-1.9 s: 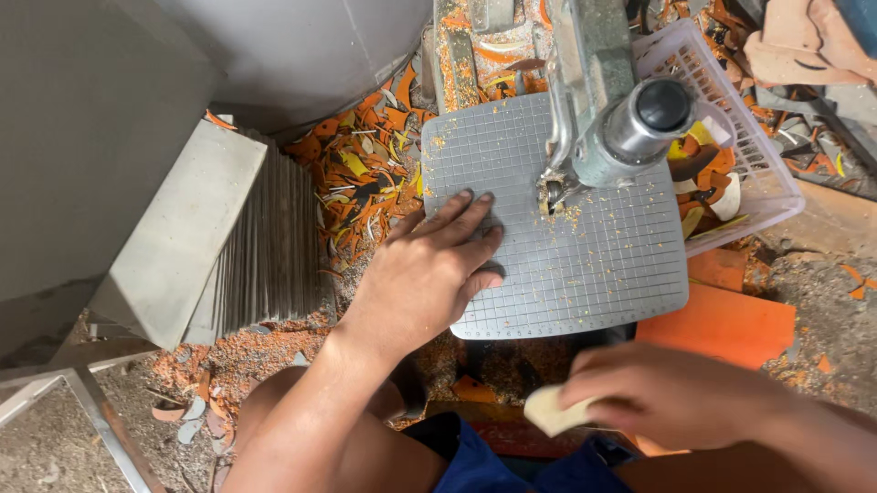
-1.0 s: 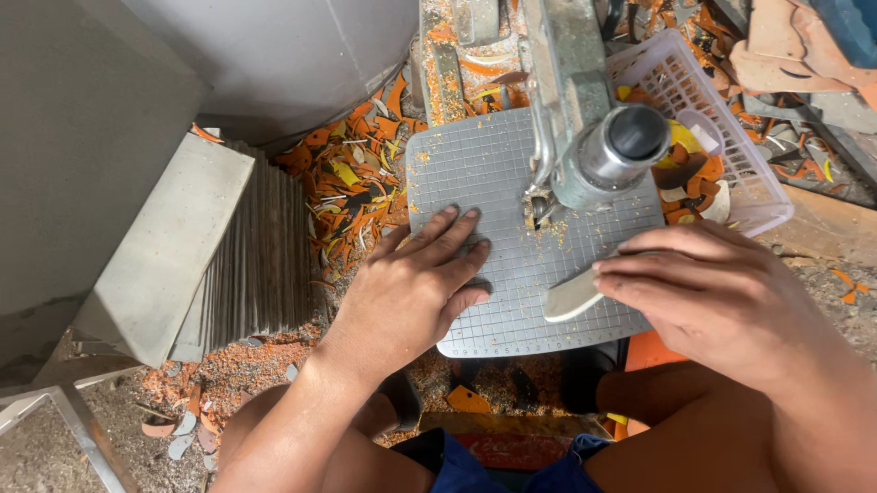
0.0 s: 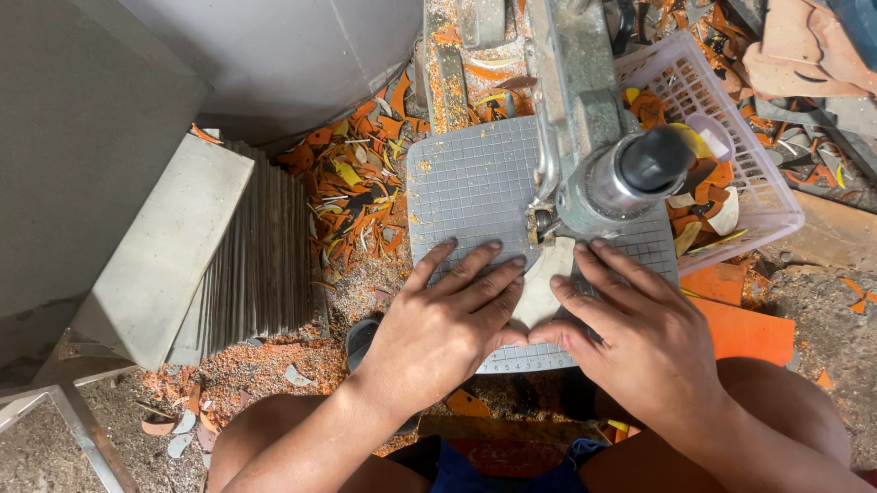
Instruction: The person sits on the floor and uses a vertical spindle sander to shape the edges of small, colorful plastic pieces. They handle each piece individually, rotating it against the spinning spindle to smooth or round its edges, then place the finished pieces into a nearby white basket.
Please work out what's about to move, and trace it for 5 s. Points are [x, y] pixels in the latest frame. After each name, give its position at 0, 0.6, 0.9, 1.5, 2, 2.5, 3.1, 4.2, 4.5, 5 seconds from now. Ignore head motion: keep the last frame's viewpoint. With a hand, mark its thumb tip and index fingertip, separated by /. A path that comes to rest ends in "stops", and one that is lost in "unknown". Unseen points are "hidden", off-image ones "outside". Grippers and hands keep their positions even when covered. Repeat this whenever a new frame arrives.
cream curved plastic piece: [545, 281] [536, 276] [538, 275] [544, 270] [547, 267] [552, 263] [557, 257] [560, 251] [553, 251] [548, 247]
left hand: [521, 342]/[510, 295] [507, 331]/[501, 286] [512, 332]/[503, 290] [531, 324]/[513, 274] [538, 317]/[517, 268] [552, 311]/[525, 254] [564, 303]/[534, 261] [580, 287]/[528, 243] [539, 324]/[517, 211] [541, 316]/[516, 210]
right hand: [562, 333]/[562, 284] [552, 323]/[553, 275] [546, 319]/[552, 276] [562, 305]/[554, 276] [571, 298]/[566, 260] [581, 282]/[569, 255] [588, 276]/[571, 243] [594, 269]/[581, 239] [568, 288]/[571, 254] [565, 272]/[569, 245]

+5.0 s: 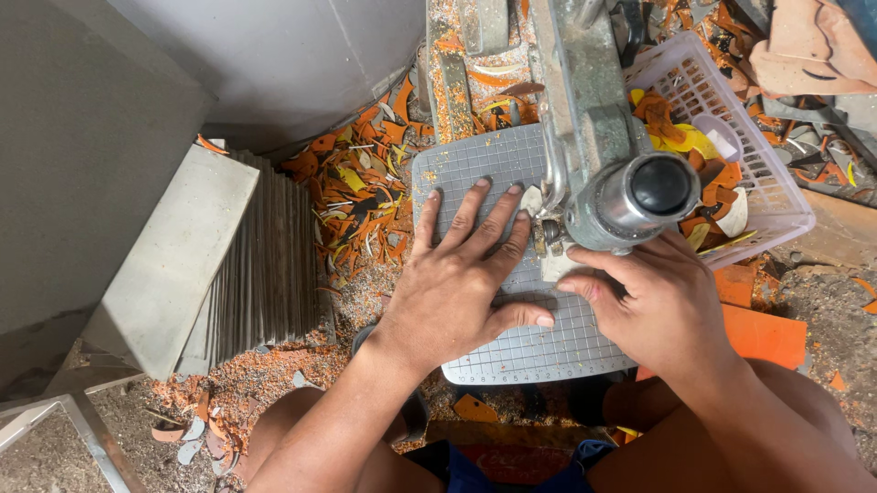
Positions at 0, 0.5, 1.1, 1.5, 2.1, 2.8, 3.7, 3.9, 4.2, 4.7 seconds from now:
cream curved plastic piece: [555, 257] [550, 245] [528, 198] [527, 197] [526, 195] [522, 187] [535, 168] [707, 108] hidden hidden
thin cream offcut strip: hidden hidden hidden hidden hidden hidden [526, 234] [436, 187] hidden hidden
left hand: [550, 329]/[522, 222] [552, 323]/[515, 221] [552, 317]/[511, 213] [554, 316]/[510, 212] [556, 314]/[507, 211] [553, 303]/[500, 202] [503, 234]/[500, 219] [418, 196]/[390, 158] [438, 265]/[419, 233] [437, 282]/[430, 242]
right hand: [573, 283]/[577, 257] [580, 273]/[574, 249] [585, 261]/[578, 254] [590, 255]/[577, 249] [589, 244]/[580, 232] [608, 228]/[613, 212] [609, 190]/[619, 167] [730, 143]/[801, 98] [679, 308]/[672, 299] [470, 361]/[475, 345]

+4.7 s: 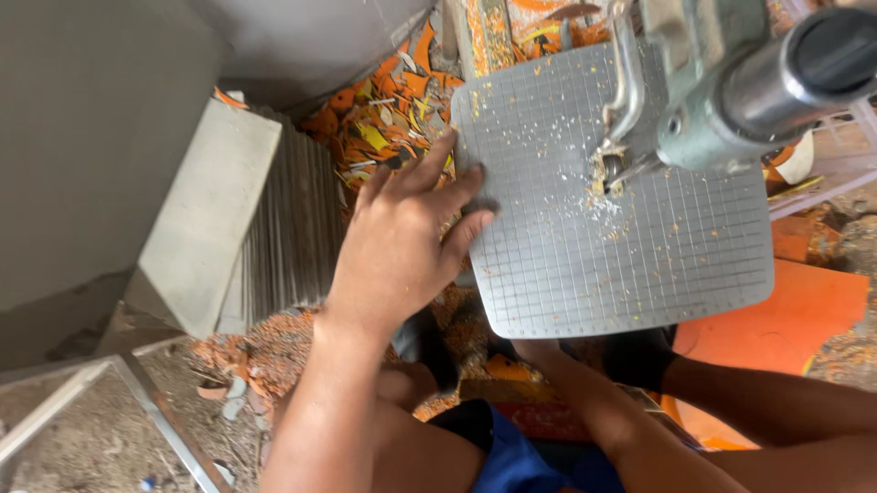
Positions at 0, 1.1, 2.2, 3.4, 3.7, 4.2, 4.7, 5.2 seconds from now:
black curved plastic piece: hidden [669, 268] [614, 241] [607, 245] [611, 241] [614, 239] [621, 236] [625, 229]
left hand: [486, 222]/[477, 178] [525, 242]/[511, 199] [591, 308]/[578, 255] [583, 306]/[577, 250] [589, 302]/[578, 247] [597, 299]/[583, 244] [612, 294]/[589, 242] [632, 283]/[600, 236]
right hand: [500, 317]/[505, 301] [741, 303]/[718, 235] [630, 296]/[637, 229] [631, 288]/[628, 236] [634, 280]/[628, 235] [640, 271]/[630, 229] [651, 260]/[639, 224] [654, 253]/[641, 220]

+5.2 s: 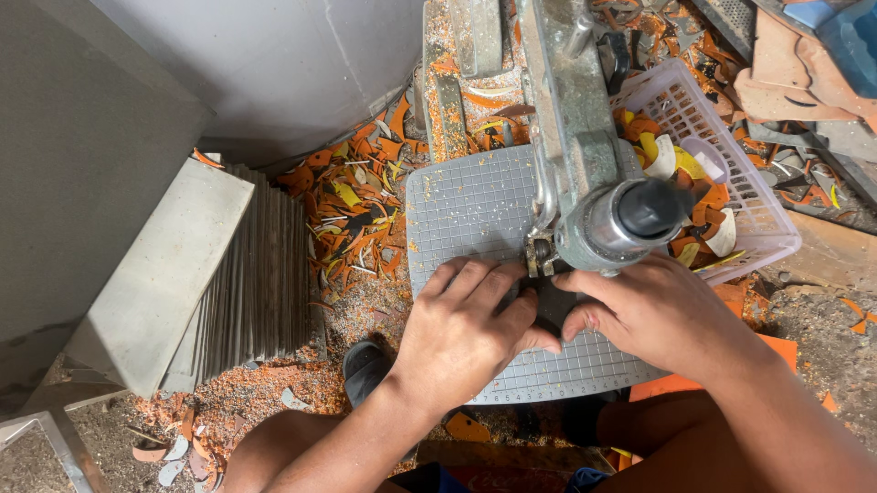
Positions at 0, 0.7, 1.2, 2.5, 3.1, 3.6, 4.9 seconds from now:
black curved plastic piece: [551, 299] [562, 288] [554, 288] [542, 274] [535, 248] [519, 223] [511, 215]
left hand: [550, 350]/[524, 306] [571, 335]/[530, 296] [542, 340]/[502, 256] [536, 341]/[508, 248] [533, 333]/[504, 243] [535, 329]/[499, 238] [531, 317]/[490, 228]
right hand: [580, 320]/[567, 290] [588, 307]/[582, 294] [581, 336]/[576, 289] [560, 303]/[569, 284] [570, 289]/[569, 274] [565, 279]/[579, 270] [566, 261]/[590, 247]

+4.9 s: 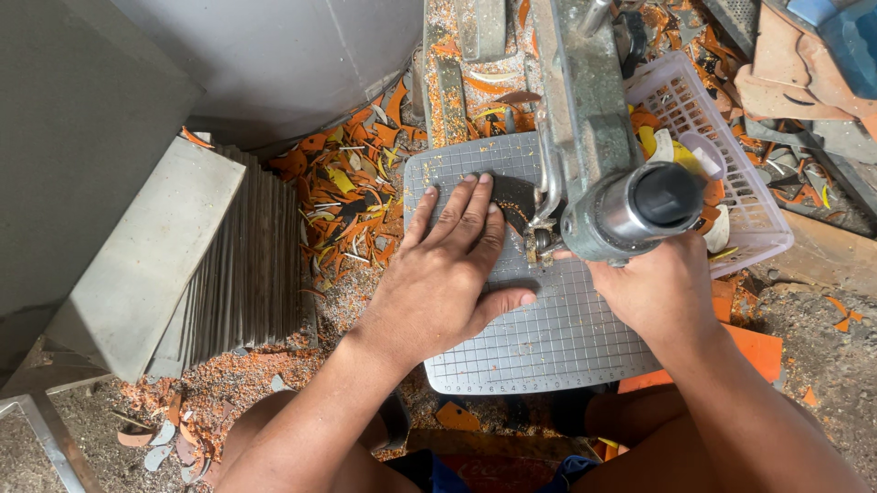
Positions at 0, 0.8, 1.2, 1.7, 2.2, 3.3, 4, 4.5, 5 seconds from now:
black curved plastic piece: [515, 199] [678, 99] hidden hidden hidden [675, 149] stops
thin black offcut strip: hidden [508, 205] [508, 239] [363, 205] hidden hidden hidden hidden hidden
left hand: [531, 303]/[492, 212] [482, 241]/[519, 217] [485, 239]/[500, 215] [357, 233]/[324, 172] [375, 260]/[354, 234] [522, 377]/[521, 309] [515, 367]/[519, 299] [518, 364]/[517, 297] [526, 359]/[520, 294]
right hand: [566, 248]/[590, 235] [693, 132]/[737, 86] [688, 233]/[702, 225] [519, 374]/[522, 362] [489, 419]/[460, 408] [558, 362]/[563, 309] [551, 351]/[560, 300] [544, 345]/[560, 300] [561, 335]/[564, 296]

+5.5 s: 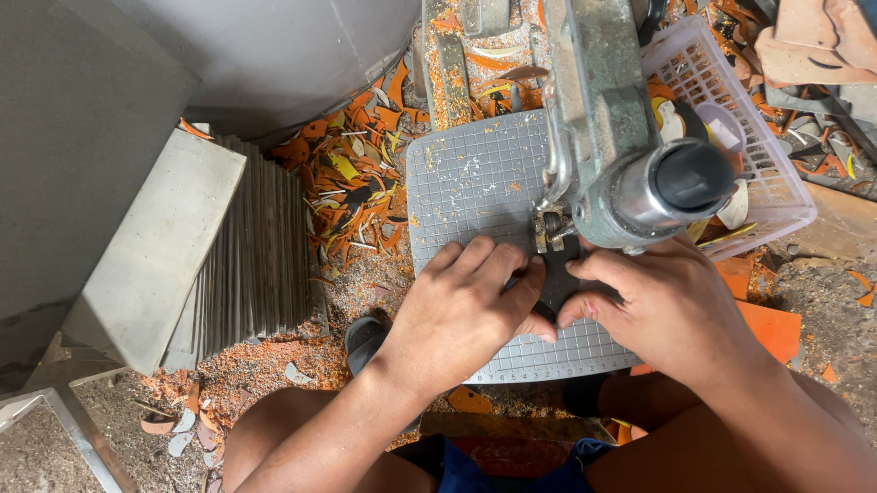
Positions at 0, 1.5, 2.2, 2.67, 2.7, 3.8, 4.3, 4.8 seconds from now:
black curved plastic piece: [558, 277] [558, 266] [553, 261] [553, 254] [554, 254] [530, 189] [525, 184] [523, 181]
left hand: [548, 334]/[531, 275] [540, 334]/[521, 216] [550, 329]/[519, 211] [551, 329]/[514, 209] [552, 328]/[513, 209] [554, 313]/[508, 204] [552, 309]/[504, 203] [552, 307]/[502, 200]
right hand: [573, 315]/[579, 274] [556, 308]/[578, 271] [558, 292]/[578, 260] [574, 282]/[581, 257] [575, 281]/[582, 256] [586, 257]/[574, 250] [586, 249]/[577, 240] [582, 237]/[585, 227]

